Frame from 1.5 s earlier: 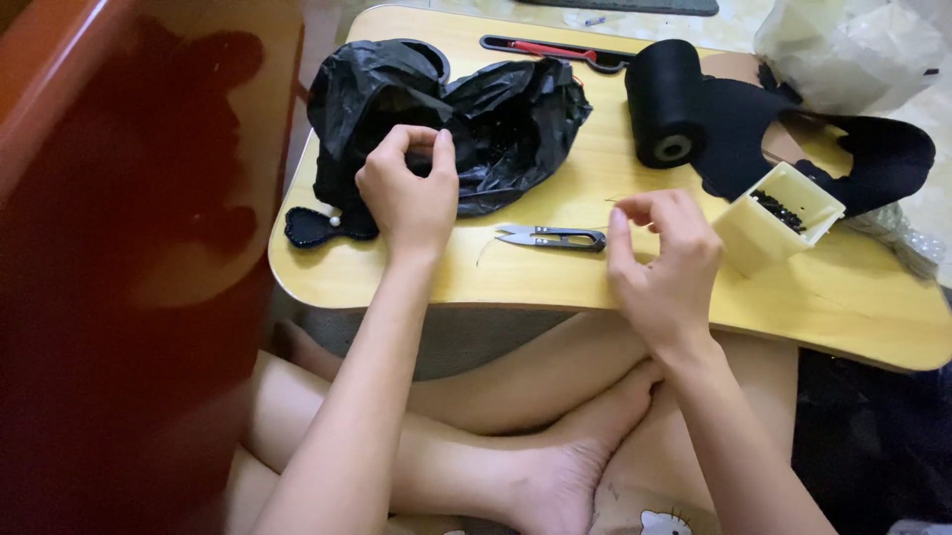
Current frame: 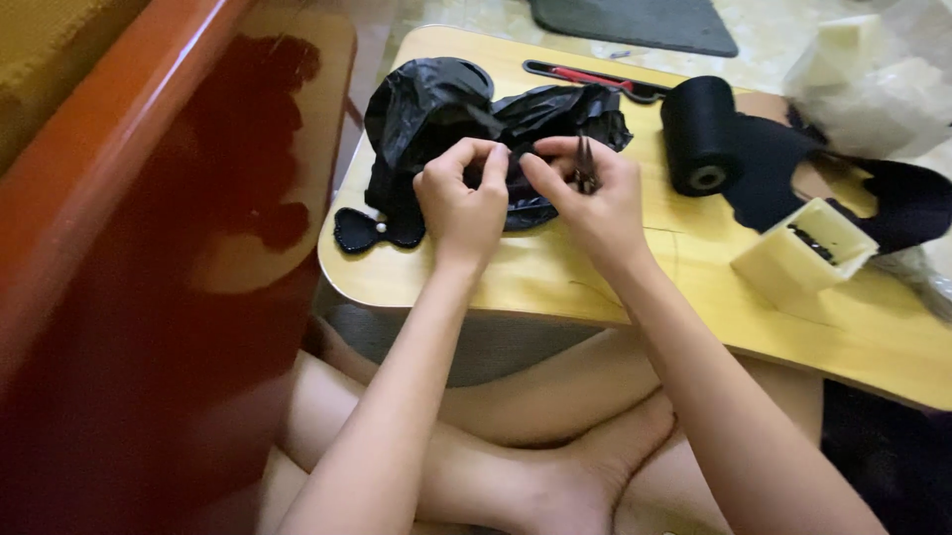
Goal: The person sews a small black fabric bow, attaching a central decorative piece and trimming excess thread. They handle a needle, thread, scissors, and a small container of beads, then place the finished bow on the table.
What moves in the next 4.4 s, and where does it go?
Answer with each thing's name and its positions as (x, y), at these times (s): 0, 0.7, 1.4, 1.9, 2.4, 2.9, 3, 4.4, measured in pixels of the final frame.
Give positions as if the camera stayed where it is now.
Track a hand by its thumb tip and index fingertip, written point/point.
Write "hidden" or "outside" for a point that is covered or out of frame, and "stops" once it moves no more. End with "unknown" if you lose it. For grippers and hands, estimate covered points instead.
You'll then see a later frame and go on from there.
small metal thread snips: (585, 165) (607, 154) (594, 156) (630, 158) (599, 155) (596, 154) (615, 157) (593, 183)
black fabric bow piece with stitched center: (515, 160) (528, 157) (534, 154) (545, 155) (537, 140) (535, 156) (529, 160) (519, 164)
left hand: (497, 152)/(508, 156) (512, 162)/(512, 148) (516, 154)/(518, 155) (516, 151)/(524, 156) (520, 140)/(526, 143) (529, 162)/(529, 162) (524, 160)/(526, 163) (509, 170)/(516, 178)
right hand: (522, 164)/(538, 153) (561, 147)/(560, 154) (559, 142)/(545, 173) (605, 131)/(578, 168) (535, 152)/(550, 161) (563, 140)/(549, 174) (578, 135)/(559, 167) (571, 142)/(568, 199)

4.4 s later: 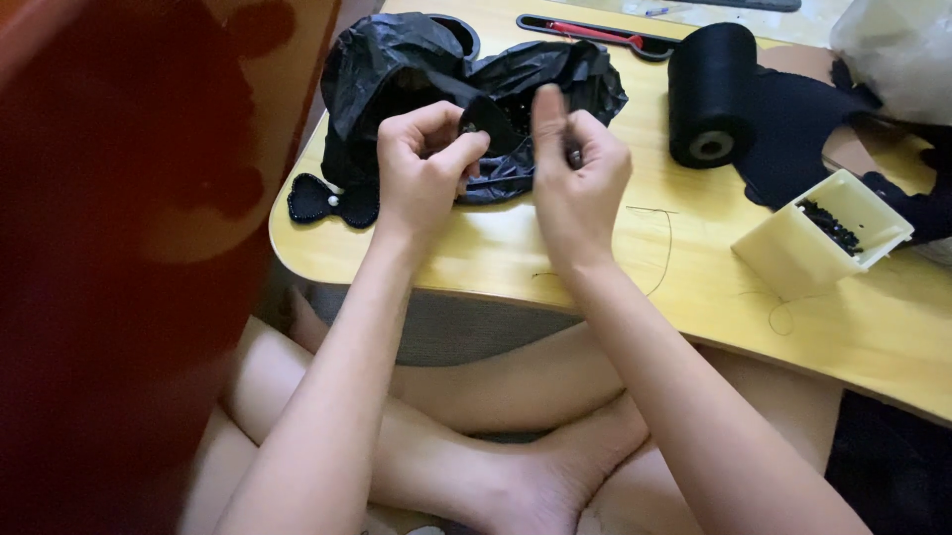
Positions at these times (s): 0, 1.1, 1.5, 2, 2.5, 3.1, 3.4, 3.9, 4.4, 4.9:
small metal thread snips: (574, 153) (593, 130) (593, 131) (591, 133) (588, 131) (583, 130) (579, 130) (537, 140) (516, 156) (504, 155)
black fabric bow piece with stitched center: (489, 131) (516, 125) (520, 124) (520, 123) (518, 120) (507, 127) (506, 131) (483, 151) (484, 158) (484, 164)
left hand: (478, 139)/(486, 148) (480, 117)/(473, 109) (468, 110)/(468, 112) (455, 108)/(461, 116) (457, 151)/(449, 184) (463, 124)/(467, 125) (451, 114)/(464, 136) (478, 151)/(476, 147) (481, 132)/(484, 136) (481, 138)/(484, 136)
right hand: (541, 101)/(546, 173) (571, 93)/(553, 123) (576, 96)/(558, 125) (575, 95)/(557, 124) (572, 92)/(553, 123) (557, 103)/(547, 145) (557, 103)/(547, 150) (491, 123)/(492, 130) (496, 136)/(488, 135) (503, 145)/(494, 140)

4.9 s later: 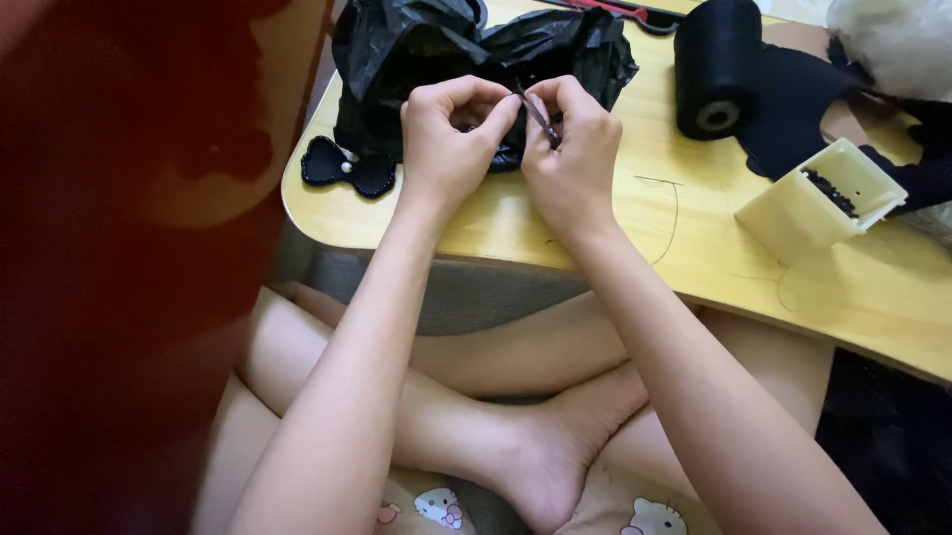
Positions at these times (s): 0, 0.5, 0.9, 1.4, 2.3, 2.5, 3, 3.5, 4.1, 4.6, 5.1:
small metal thread snips: (540, 117) (522, 127) (526, 121) (668, 132) (673, 174) stops
black fabric bow piece with stitched center: (512, 129) (503, 134) (502, 134) (495, 135) (508, 131) (502, 131) (501, 135) (501, 134) (511, 142) (553, 118) (573, 117)
left hand: (510, 102)/(513, 101) (507, 102)/(510, 103) (500, 103)/(508, 100) (492, 83)/(496, 93) (517, 101)/(512, 96) (511, 110)/(511, 122) (517, 106)/(517, 118) (519, 106)/(516, 119) (516, 124)/(526, 128) (512, 99)/(523, 105) (502, 87)/(503, 97)
right hand: (534, 110)/(525, 104) (525, 103)/(528, 103) (549, 112)/(542, 104) (669, 137)/(679, 150) (544, 108)/(533, 120) (534, 116)/(525, 122) (542, 94)/(532, 110) (541, 101)/(533, 112) (528, 107)/(538, 132) (557, 77)/(560, 107) (585, 81)/(579, 123)

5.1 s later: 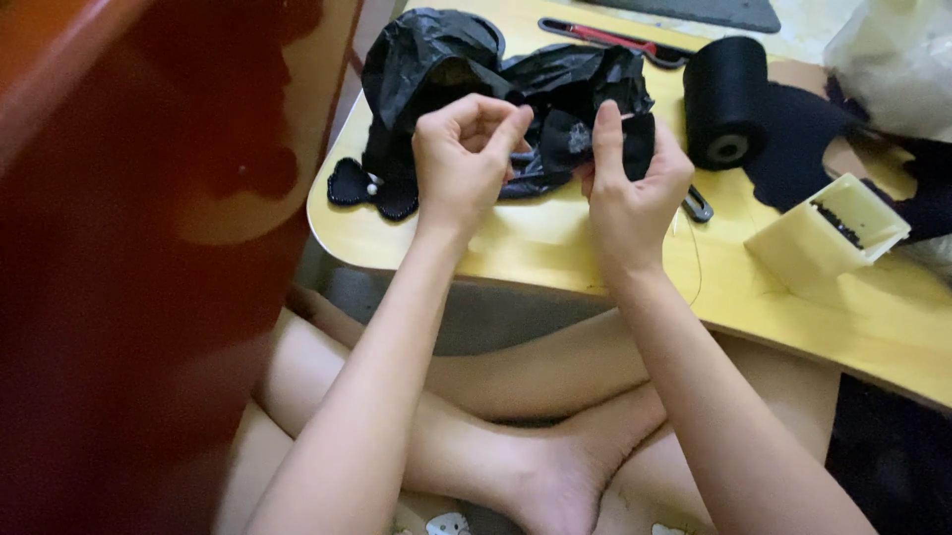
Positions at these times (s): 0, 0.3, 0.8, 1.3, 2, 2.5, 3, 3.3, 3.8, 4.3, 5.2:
black fabric bow piece with stitched center: (595, 144) (606, 137) (587, 142) (584, 141) (581, 145) (572, 146) (582, 151) (581, 148) (584, 149) (575, 147) (591, 144)
left hand: (527, 115)/(527, 125) (506, 116)/(505, 121) (518, 117)/(522, 124) (534, 125)/(536, 138) (537, 134)/(537, 145) (523, 125)/(522, 130) (529, 123)/(535, 130) (528, 127)/(535, 134) (494, 106)/(498, 115) (542, 130)/(539, 135) (534, 107)/(537, 124)
right hand: (608, 111)/(601, 149) (620, 106)/(616, 157) (599, 111)/(596, 151) (591, 114)/(590, 145) (586, 118)/(589, 152) (577, 121)/(583, 151) (591, 122)/(588, 153) (589, 121)/(588, 147) (595, 121)/(592, 155) (588, 119)/(585, 150) (603, 116)/(598, 141)

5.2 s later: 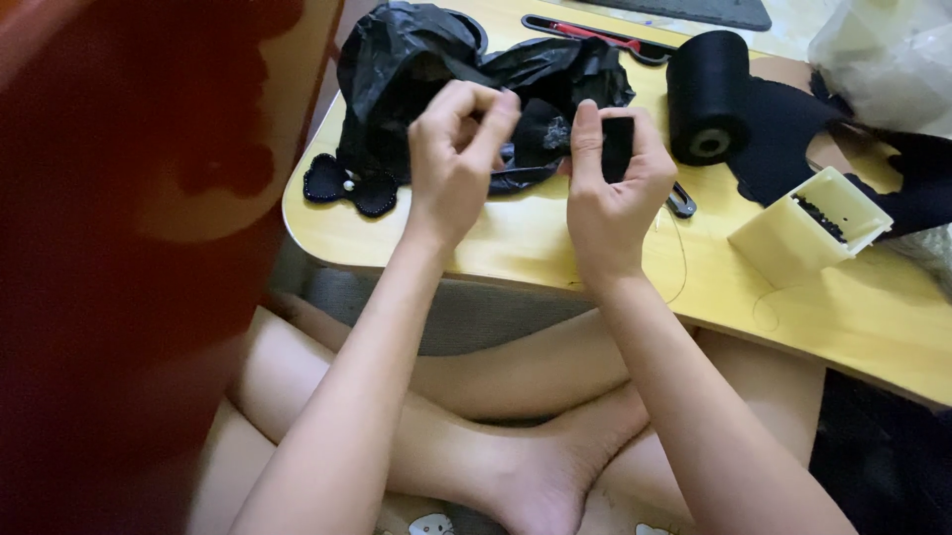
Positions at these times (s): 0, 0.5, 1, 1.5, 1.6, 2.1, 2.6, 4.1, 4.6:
black fabric bow piece with stitched center: (571, 140) (541, 128) (532, 128) (540, 127) (541, 127) (533, 137) (530, 131) (536, 130) (519, 115)
left hand: (512, 102)/(516, 120) (524, 121)/(521, 112) (517, 132)/(521, 130) (531, 131)/(526, 132) (527, 130)/(524, 124) (519, 127)/(514, 136) (502, 110)/(502, 123) (510, 151)/(492, 136) (482, 98)/(480, 85)
right hand: (583, 111)/(578, 137) (561, 126)/(567, 106) (543, 137)/(540, 154) (558, 130)/(547, 138) (553, 132)/(542, 140) (542, 145)/(535, 148) (548, 141)/(542, 143) (562, 132)/(553, 143) (563, 109)/(549, 125)

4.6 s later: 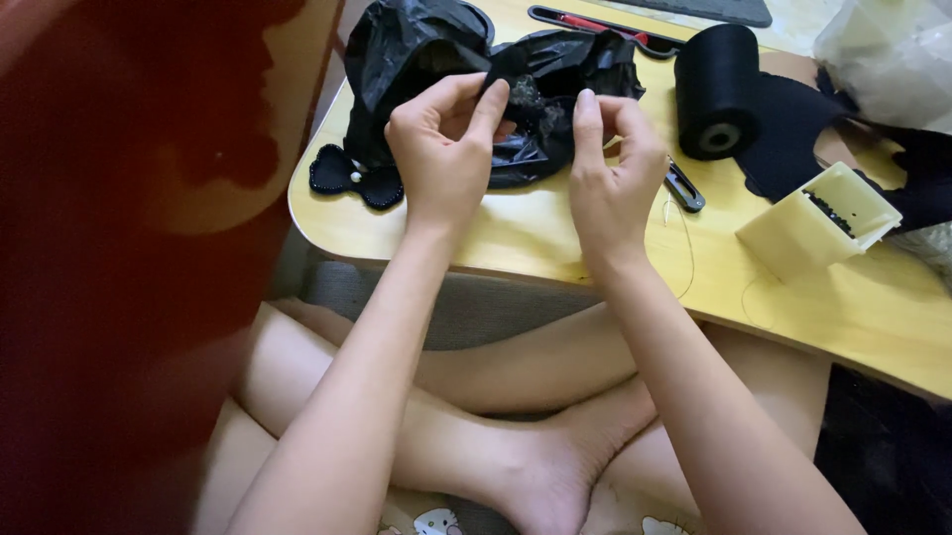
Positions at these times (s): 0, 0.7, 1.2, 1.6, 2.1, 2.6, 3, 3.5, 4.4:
black fabric bow piece with stitched center: (538, 107) (547, 150) (553, 170) (549, 171) (542, 179) (533, 159) (542, 175) (539, 181) (530, 175)
left hand: (502, 89)/(499, 76) (525, 114)/(534, 112) (539, 129)/(547, 133) (537, 128)/(540, 138) (536, 131)/(543, 137) (510, 118)/(517, 124) (528, 125)/(540, 133) (552, 163)/(546, 149) (536, 151)/(542, 138)
right hand: (585, 102)/(568, 118) (554, 115)/(568, 99) (573, 130)/(576, 136) (566, 121)/(570, 131) (550, 129)/(555, 140) (573, 121)/(566, 162) (542, 124)/(554, 127) (567, 140)/(564, 139) (585, 113)/(579, 124)

